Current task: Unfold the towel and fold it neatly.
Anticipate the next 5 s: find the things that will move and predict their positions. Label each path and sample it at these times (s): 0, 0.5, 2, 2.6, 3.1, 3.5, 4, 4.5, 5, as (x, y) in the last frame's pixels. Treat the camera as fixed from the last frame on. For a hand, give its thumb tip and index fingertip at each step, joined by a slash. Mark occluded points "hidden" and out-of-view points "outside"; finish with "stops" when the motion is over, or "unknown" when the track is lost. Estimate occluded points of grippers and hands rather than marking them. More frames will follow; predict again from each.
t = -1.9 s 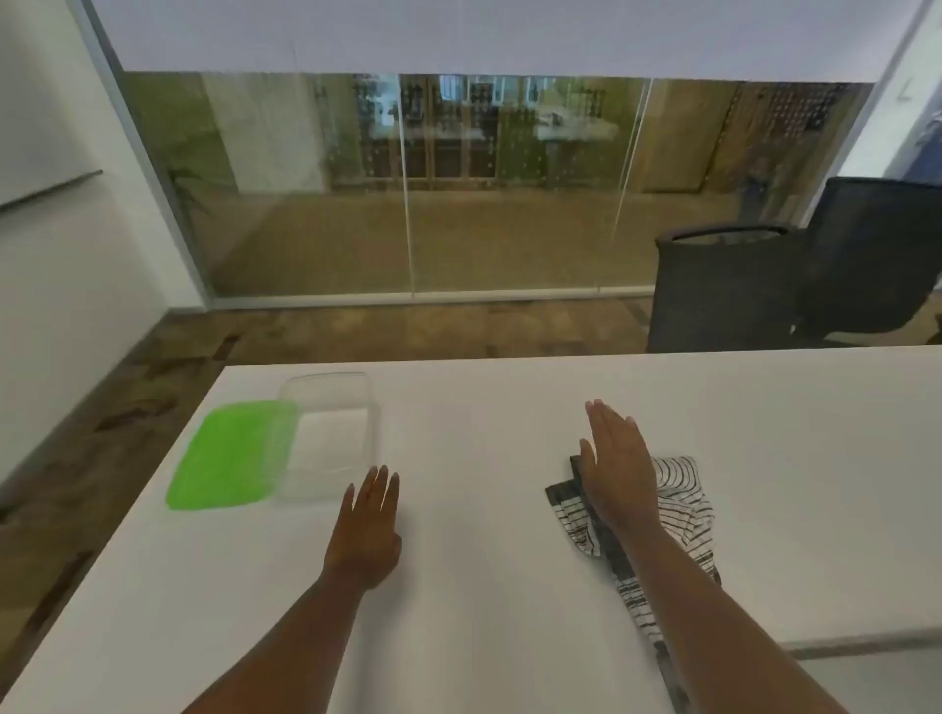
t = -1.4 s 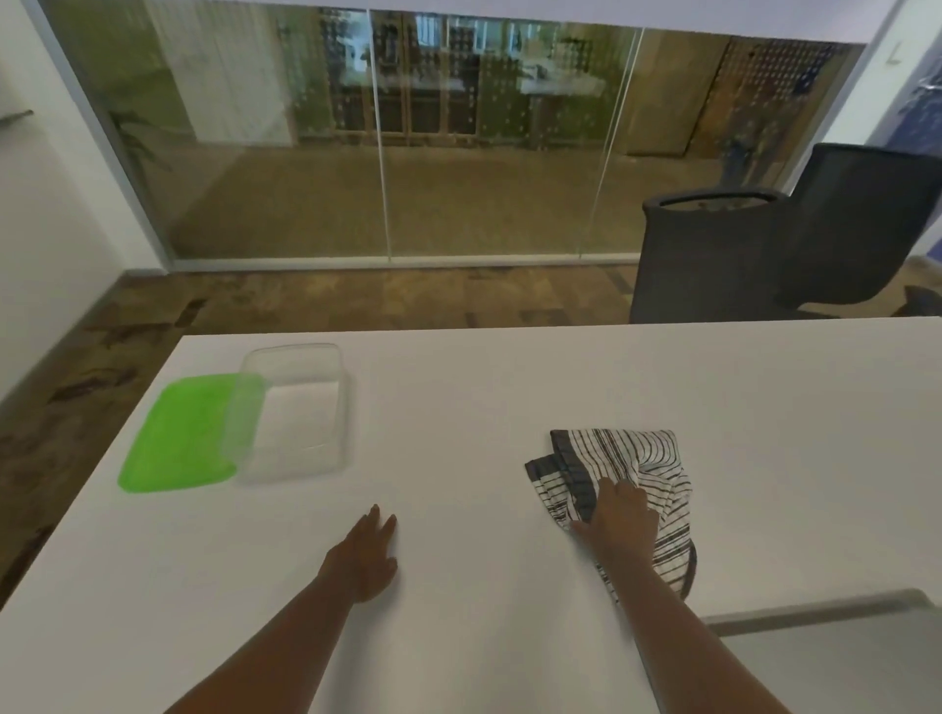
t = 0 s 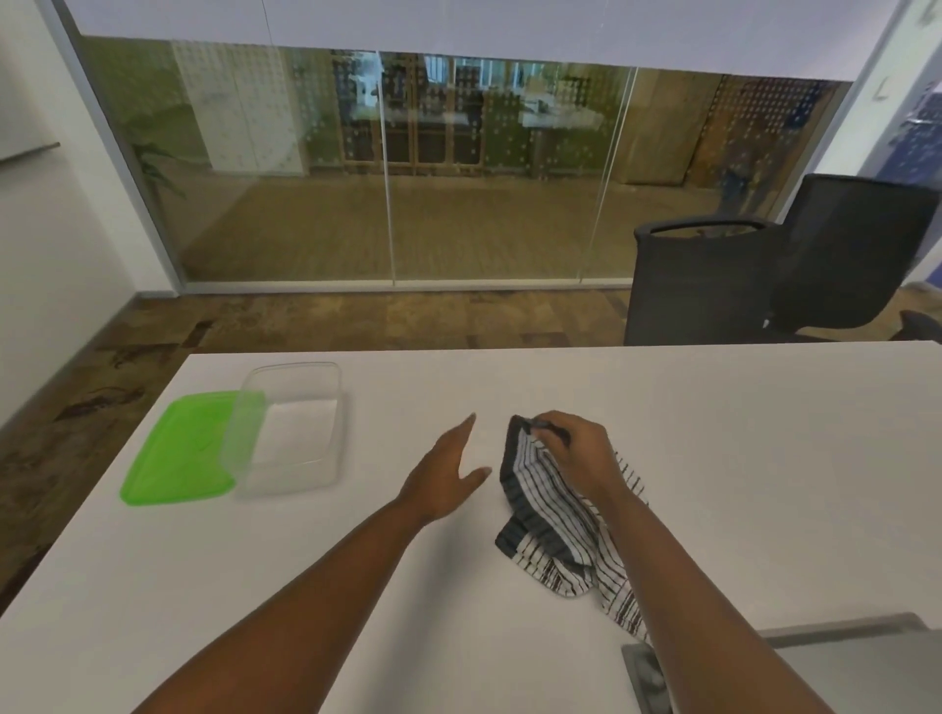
black and white striped towel: (562, 515) (542, 496) (415, 501) (421, 526) (422, 489) (416, 416) (437, 344) (437, 361) (456, 277)
left hand: (490, 464)/(473, 411) (513, 389)/(507, 377) (415, 308)/(422, 329) (475, 304)/(481, 337) (443, 278)/(458, 305) (366, 174)/(389, 204) (311, 150)/(329, 165) (340, 182)/(340, 216) (351, 145)/(365, 157)
right hand: (537, 426)/(529, 427) (493, 417)/(514, 373) (530, 323)/(537, 334) (464, 335)/(449, 323) (480, 314)/(486, 274) (501, 327)/(542, 295) (561, 205)/(564, 185) (569, 211)/(565, 202) (585, 178)/(584, 168)

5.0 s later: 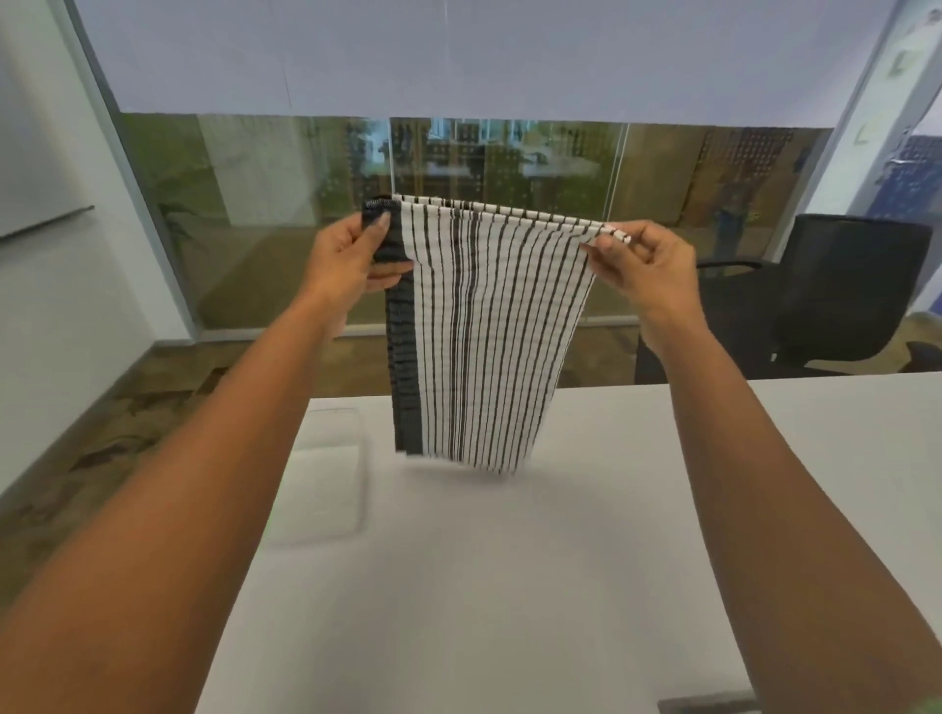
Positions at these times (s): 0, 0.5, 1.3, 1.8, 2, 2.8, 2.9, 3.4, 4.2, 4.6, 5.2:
black and white striped towel: (483, 331) (484, 512) (486, 550) (484, 555) (483, 549) (482, 547) (482, 547) (482, 547) (484, 557) stops
left hand: (387, 218)/(400, 228) (397, 529)/(402, 538) (423, 482)/(425, 491) (413, 495)/(427, 472) (418, 503)/(423, 473) (454, 595)/(421, 501) (450, 610)/(419, 512) (469, 615)/(469, 532) (438, 536)/(425, 545) (430, 557)/(424, 534) (428, 635)/(427, 626)
right hand: (598, 239)/(597, 232) (621, 545)/(611, 544) (564, 483)/(566, 466) (553, 479)/(541, 476) (549, 490)/(541, 467) (477, 596)/(482, 576) (490, 601)/(495, 578) (517, 578)/(530, 529) (528, 521)/(538, 538) (532, 565)/(539, 557) (560, 620)/(559, 622)

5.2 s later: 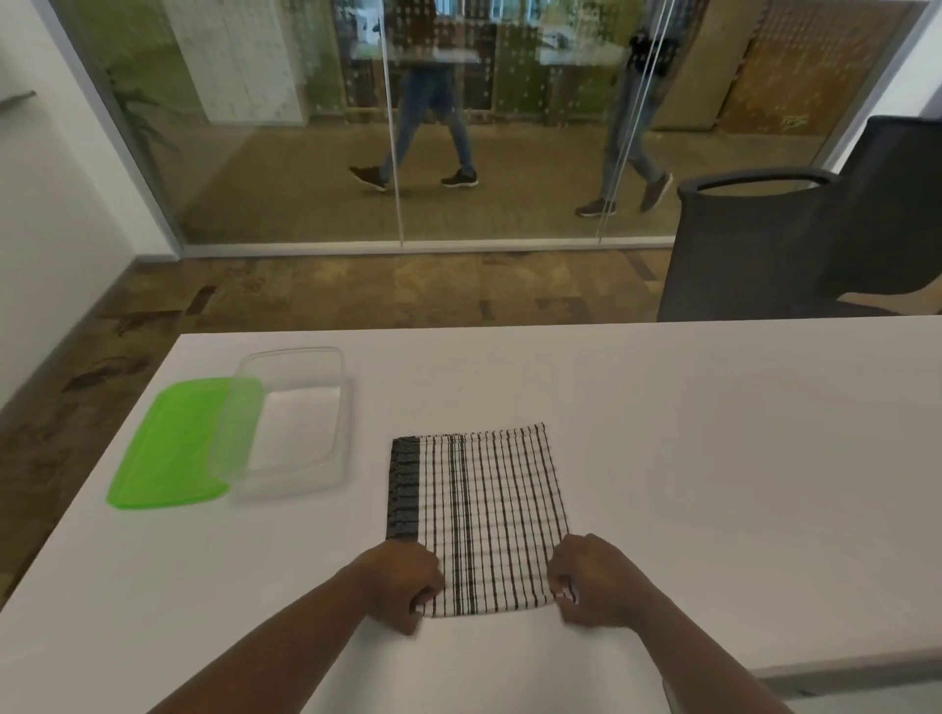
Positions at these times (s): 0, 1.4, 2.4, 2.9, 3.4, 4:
black and white striped towel: (477, 518) (497, 516) (495, 518) (495, 538) (500, 453) (498, 516)
left hand: (416, 604)/(415, 593) (426, 469)/(430, 469) (464, 508)/(452, 461) (455, 523)/(453, 476) (428, 460)/(445, 459) (456, 490)/(468, 494)
right hand: (561, 593)/(560, 592) (574, 476)/(570, 482) (525, 513)/(555, 476) (545, 519)/(547, 489) (577, 468)/(560, 455) (571, 498)/(584, 495)

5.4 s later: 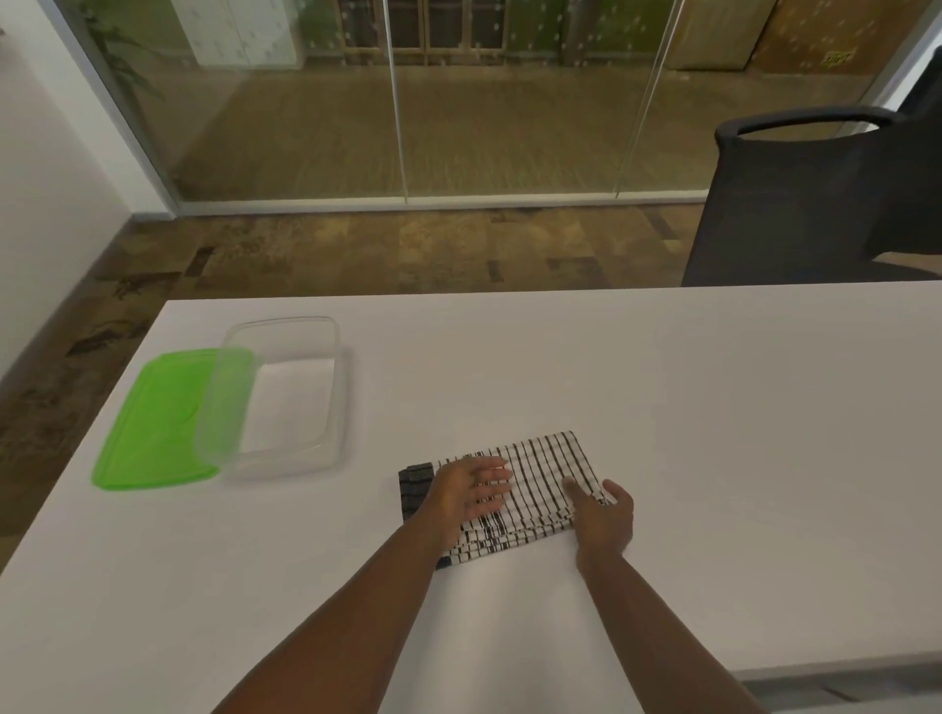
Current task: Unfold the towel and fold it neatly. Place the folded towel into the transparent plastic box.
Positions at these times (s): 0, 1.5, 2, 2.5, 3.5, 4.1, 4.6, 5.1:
black and white striped towel: (508, 498) (437, 509) (427, 512) (425, 513) (523, 491) stops
transparent plastic box: (272, 396) (272, 396) (272, 396) (272, 396) (272, 396) (272, 396) (274, 400) (321, 429)
left hand: (482, 467)/(504, 472) (414, 452)/(422, 461) (404, 455)/(423, 468) (393, 463)/(384, 476) (509, 510)/(502, 454) (505, 510)/(486, 457) (310, 476)/(291, 429) (353, 492)/(361, 489)
right hand: (566, 480)/(602, 480) (464, 534)/(449, 484) (441, 545)/(426, 497) (427, 597)/(411, 531) (545, 483)/(540, 461) (511, 508)/(526, 460) (529, 463)/(522, 445) (386, 456)/(399, 459)

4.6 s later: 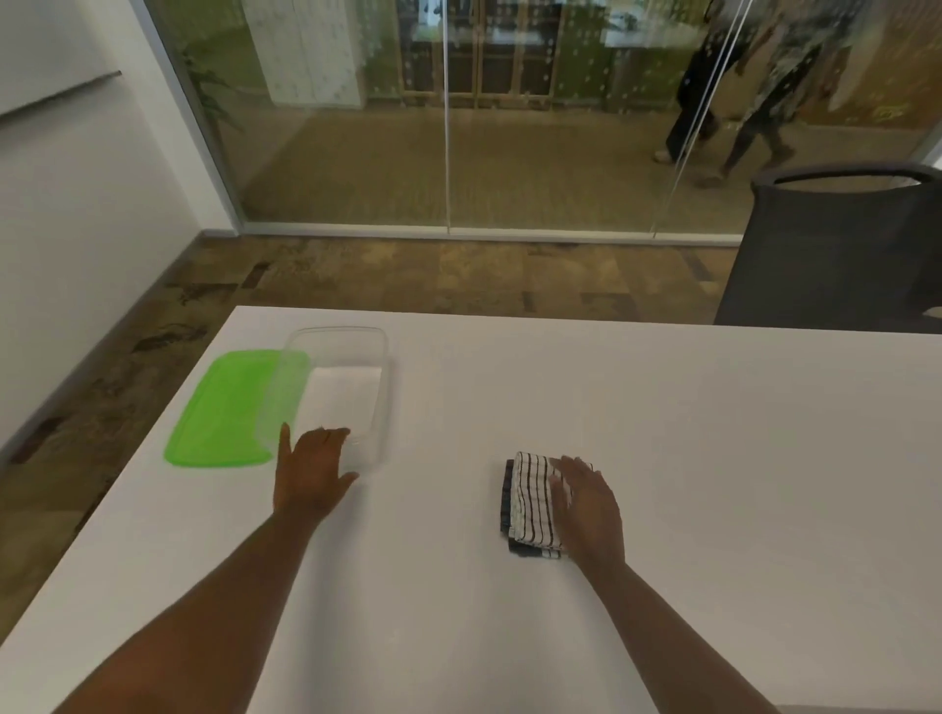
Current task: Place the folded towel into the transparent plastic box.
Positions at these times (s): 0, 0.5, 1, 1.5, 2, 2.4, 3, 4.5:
black and white striped towel: (545, 505) (545, 505) (545, 505) (545, 505) (550, 503) (539, 487) (432, 466) (407, 534)
transparent plastic box: (327, 397) (368, 425) (407, 498) (414, 533) (411, 530) (415, 529) (422, 534) (422, 534)
left hand: (353, 469)/(339, 424) (393, 484)/(399, 484) (428, 542)/(421, 510) (357, 524)/(336, 474) (342, 523)/(338, 467) (362, 506)/(344, 467) (407, 450)/(399, 443) (367, 463)/(377, 462)
right hand: (556, 475)/(550, 458) (425, 453)/(435, 460) (476, 538)/(483, 547) (473, 557)/(479, 578) (583, 526)/(615, 526) (561, 473)/(569, 493) (462, 462)/(461, 474) (452, 534)/(443, 520)

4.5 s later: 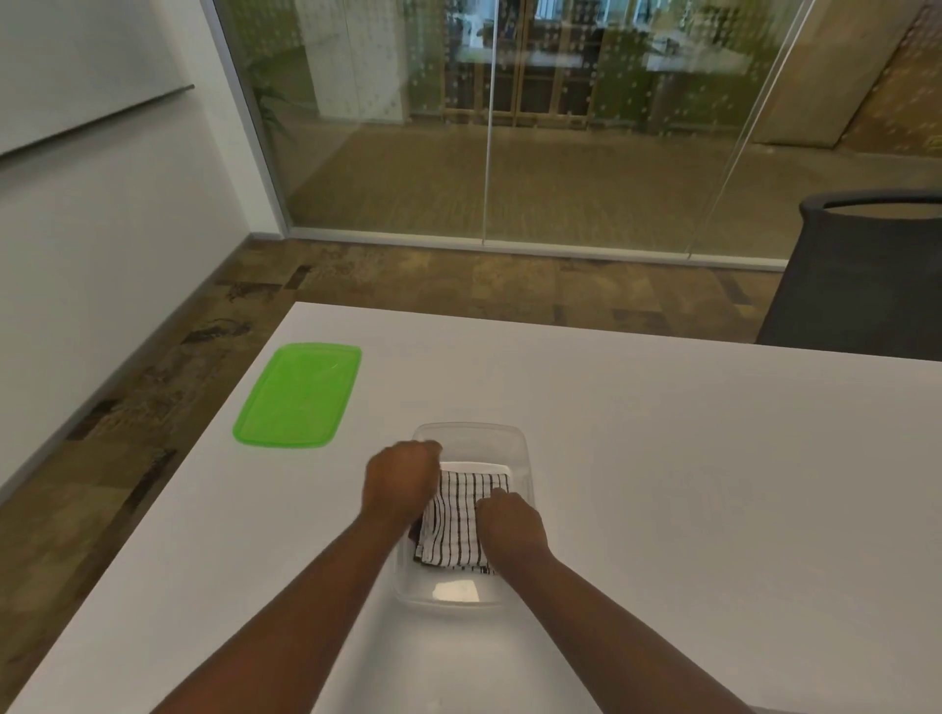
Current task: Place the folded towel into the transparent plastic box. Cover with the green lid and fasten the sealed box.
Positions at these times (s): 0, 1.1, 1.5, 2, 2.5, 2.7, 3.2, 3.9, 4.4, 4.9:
black and white striped towel: (459, 518) (456, 518) (452, 517) (462, 523) (462, 523) (462, 523) (462, 523) (462, 523) (505, 522) (506, 522)
transparent plastic box: (467, 515) (467, 515) (467, 515) (467, 515) (467, 515) (467, 515) (467, 515) (464, 522) (505, 525) (504, 524)
green plastic lid: (299, 395) (296, 404) (327, 348) (441, 353) (487, 402) (473, 439) (472, 490) (464, 510) (506, 515) (505, 515)
left hand: (426, 449)/(432, 451) (310, 452)/(320, 444) (344, 349)/(333, 350) (368, 303)/(382, 312) (424, 366)/(437, 381) (435, 382)/(449, 389) (432, 433)/(409, 410) (407, 468)/(408, 449) (454, 466)/(443, 444) (453, 467)/(440, 446)
right hand: (499, 523)/(489, 510) (485, 510)/(478, 506) (481, 495)/(470, 489) (507, 394)/(498, 405) (539, 419)/(544, 404) (531, 440)/(535, 421) (517, 475)/(527, 456) (498, 487)/(519, 468) (541, 496)/(572, 459) (550, 493)/(576, 459)

